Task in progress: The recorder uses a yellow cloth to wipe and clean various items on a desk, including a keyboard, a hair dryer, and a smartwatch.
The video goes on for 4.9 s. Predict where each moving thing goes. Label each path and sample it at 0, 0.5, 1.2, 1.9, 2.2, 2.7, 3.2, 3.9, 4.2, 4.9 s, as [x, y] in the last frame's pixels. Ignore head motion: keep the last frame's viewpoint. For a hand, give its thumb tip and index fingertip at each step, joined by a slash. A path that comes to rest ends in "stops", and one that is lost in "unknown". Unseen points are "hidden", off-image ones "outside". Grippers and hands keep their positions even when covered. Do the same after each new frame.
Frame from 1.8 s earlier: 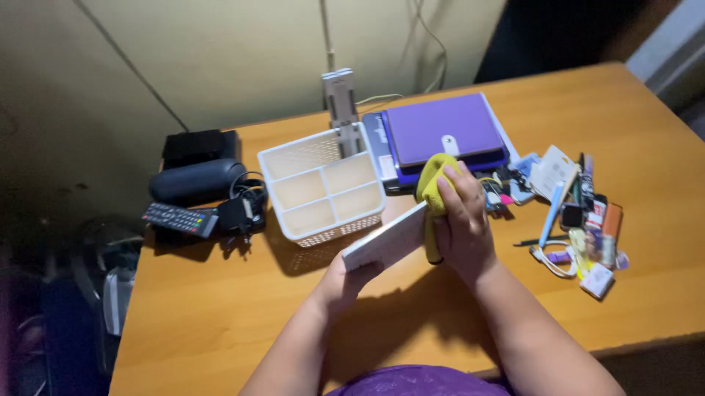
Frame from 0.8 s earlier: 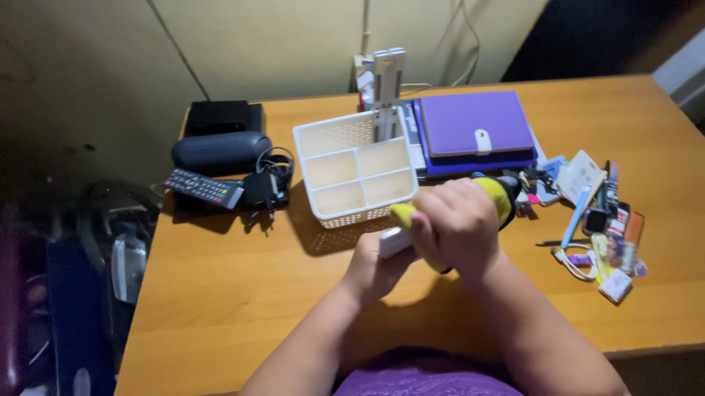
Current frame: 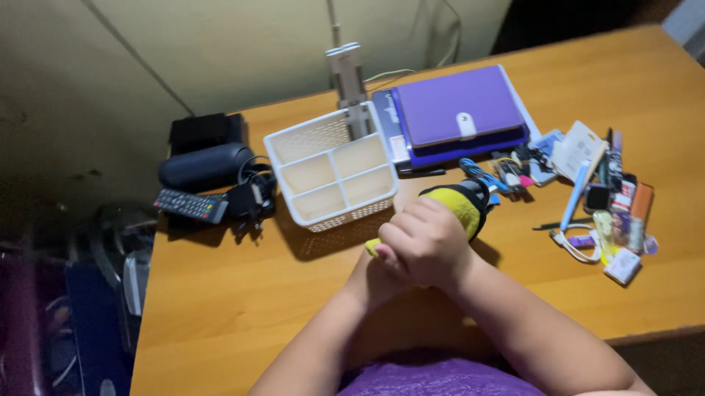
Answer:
small white keyboard with pink keys and grey back: hidden hidden [437, 244] [389, 220] [400, 197] [381, 226] [374, 235] [374, 204] [383, 226] [395, 202]
yellow cloth with black trim: [446, 215] [405, 212] [534, 211] [486, 143] [350, 215] [411, 189] [395, 187] [366, 231] [436, 201] [338, 214]
left hand: [416, 252]/[416, 252] [398, 240]/[404, 232] [356, 232]/[425, 231] [306, 232]/[357, 202] [317, 225]/[368, 204] [302, 219]/[368, 200] [304, 223]/[362, 199] [288, 217]/[349, 193] [302, 217]/[362, 203] [298, 224]/[360, 206]
right hand: [374, 248]/[394, 243] [335, 247]/[353, 238] [498, 263]/[493, 232] [488, 184]/[485, 150] [339, 247]/[334, 221] [415, 231]/[405, 191] [409, 223]/[382, 189] [386, 275]/[351, 249] [452, 242]/[420, 207] [348, 266]/[317, 236]

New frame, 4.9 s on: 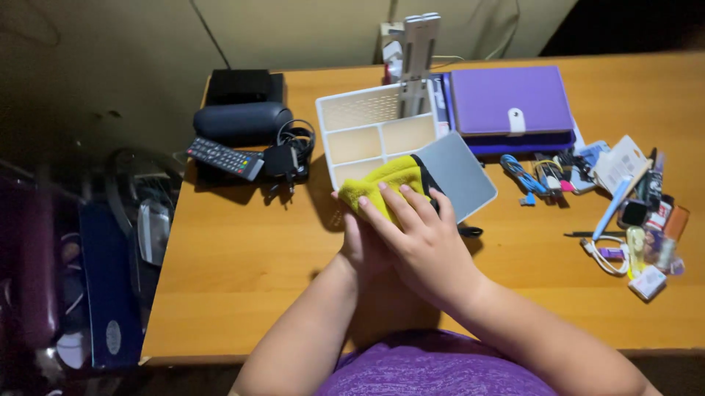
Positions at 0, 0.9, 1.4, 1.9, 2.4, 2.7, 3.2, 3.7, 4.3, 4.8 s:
small white keyboard with pink keys and grey back: [435, 181] [426, 203] [431, 198] [401, 168] [420, 203] [425, 216] [414, 159] [408, 182] [407, 212] [419, 179]
yellow cloth with black trim: [386, 183] [501, 176] [412, 166] [387, 201] [500, 183] [476, 163] [365, 181] [442, 199] [441, 163] [367, 206]
left hand: [332, 191]/[398, 181] [344, 179]/[416, 177] [351, 185]/[403, 174] [317, 184]/[381, 169] [339, 182]/[411, 177] [354, 191]/[421, 185] [338, 194]/[368, 179] [324, 181]/[380, 163] [346, 187]/[407, 171] [334, 184]/[383, 178]
right hand: [388, 237]/[363, 202] [512, 222]/[479, 186] [414, 214]/[388, 184] [404, 253]/[367, 222] [502, 226]/[475, 194] [475, 208]/[452, 175] [372, 232]/[340, 200] [454, 243]/[422, 212] [441, 211]/[420, 172] [383, 260]/[352, 220]

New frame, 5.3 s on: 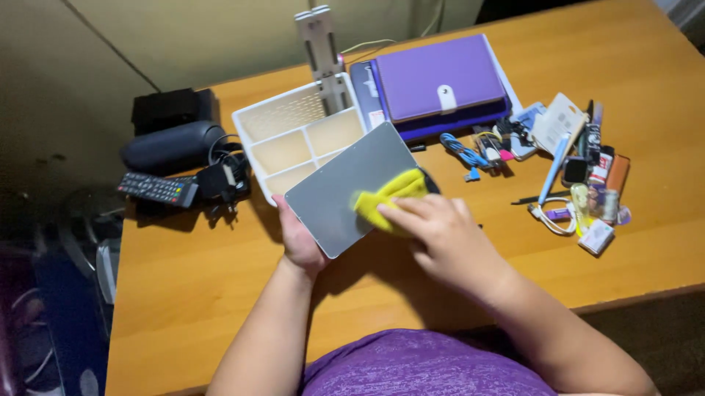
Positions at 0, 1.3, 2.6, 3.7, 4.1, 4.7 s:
small white keyboard with pink keys and grey back: [355, 188] [356, 178] [359, 183] [369, 206] [386, 176] [383, 206]
yellow cloth with black trim: [394, 198] [359, 194] [352, 186] [390, 175] [326, 214] [468, 151]
left hand: [271, 192]/[336, 168] [270, 192]/[337, 166] [282, 201]/[347, 169] [297, 199]/[369, 172] [303, 198]/[356, 180] [291, 201]/[371, 181]
right hand: [418, 244]/[382, 208] [379, 244]/[344, 211] [366, 227]/[331, 199] [401, 183]/[412, 153] [344, 235]/[339, 190] [476, 166]/[493, 138]

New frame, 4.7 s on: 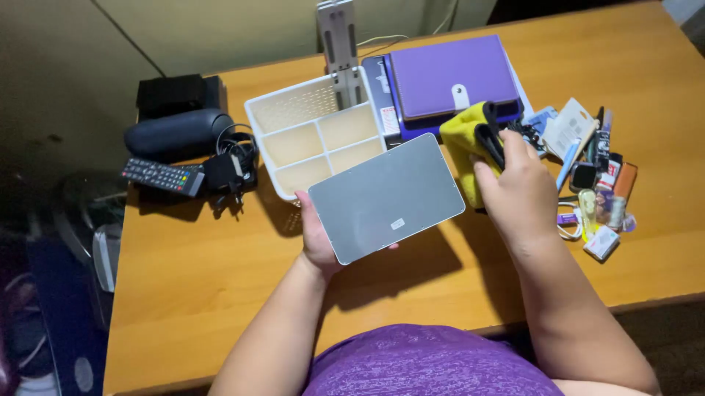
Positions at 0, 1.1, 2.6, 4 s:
small white keyboard with pink keys and grey back: [386, 199] [368, 198] [372, 197] [329, 172]
yellow cloth with black trim: [474, 148] [396, 171] [388, 187] [405, 128]
left hand: [292, 190]/[374, 174] [298, 189]/[367, 164] [296, 196]/[365, 174] [261, 201]/[328, 150]
right hand: [480, 164]/[500, 136] [407, 184]/[408, 137] [405, 198]/[400, 155] [410, 151]/[425, 111]

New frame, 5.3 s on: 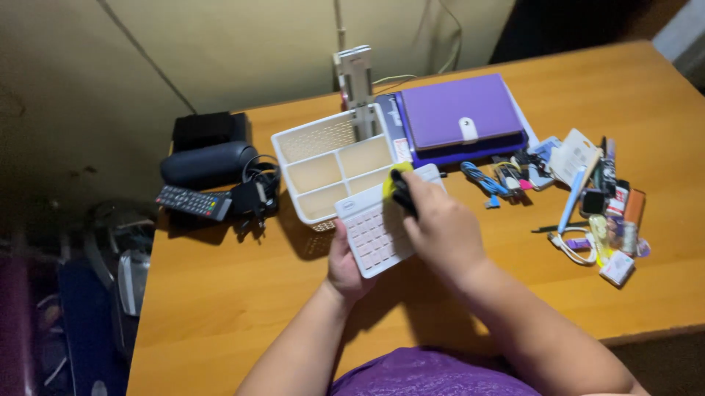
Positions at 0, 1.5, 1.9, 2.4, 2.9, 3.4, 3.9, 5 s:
small white keyboard with pink keys and grey back: [389, 222] [384, 206] [391, 196] [405, 202] [401, 216] [399, 202] [397, 229] [403, 199]
yellow cloth with black trim: [400, 189] [351, 222] [312, 239] [482, 172] [434, 187] [327, 236] [438, 200] [348, 235]
left hand: [334, 220]/[382, 204] [317, 219]/[363, 204] [328, 221]/[349, 213] [318, 208]/[378, 180] [332, 219]/[385, 197] [342, 224]/[366, 211] [330, 221]/[384, 206] [325, 216]/[376, 200]
right hand: [409, 211]/[408, 171] [366, 250]/[355, 206] [332, 267]/[304, 229] [490, 170]/[509, 123] [452, 231]/[443, 171] [347, 265]/[328, 218] [463, 231]/[446, 176] [371, 259]/[345, 222]

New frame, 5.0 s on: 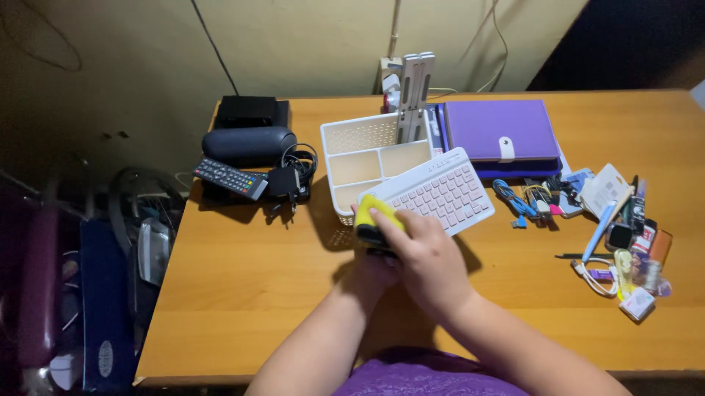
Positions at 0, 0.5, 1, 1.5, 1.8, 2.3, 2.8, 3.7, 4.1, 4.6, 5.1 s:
small white keyboard with pink keys and grey back: [430, 199] [405, 198] [396, 131] [391, 122] [397, 121] [384, 120] [360, 118] [347, 127] [365, 130] [351, 130] [368, 117]
yellow cloth with black trim: [374, 224] [492, 191] [474, 205] [468, 208] [469, 210] [469, 208] [471, 208] [468, 209] [443, 218] [446, 213] [448, 215]
left hand: [349, 205]/[402, 197] [370, 212]/[379, 183] [373, 138]/[384, 115] [388, 116]/[389, 97] [395, 115]/[400, 87] [382, 100]/[364, 64] [326, 102]/[331, 85] [323, 117]/[320, 116] [356, 149]/[333, 117] [332, 134]/[315, 106] [381, 122]/[358, 66]
right hand: [393, 252]/[375, 211] [489, 208]/[503, 177] [475, 213]/[485, 184] [472, 219]/[481, 188] [471, 218]/[481, 189] [471, 218]/[478, 189] [471, 215]/[477, 187] [469, 217]/[476, 189] [461, 239]/[452, 200] stops

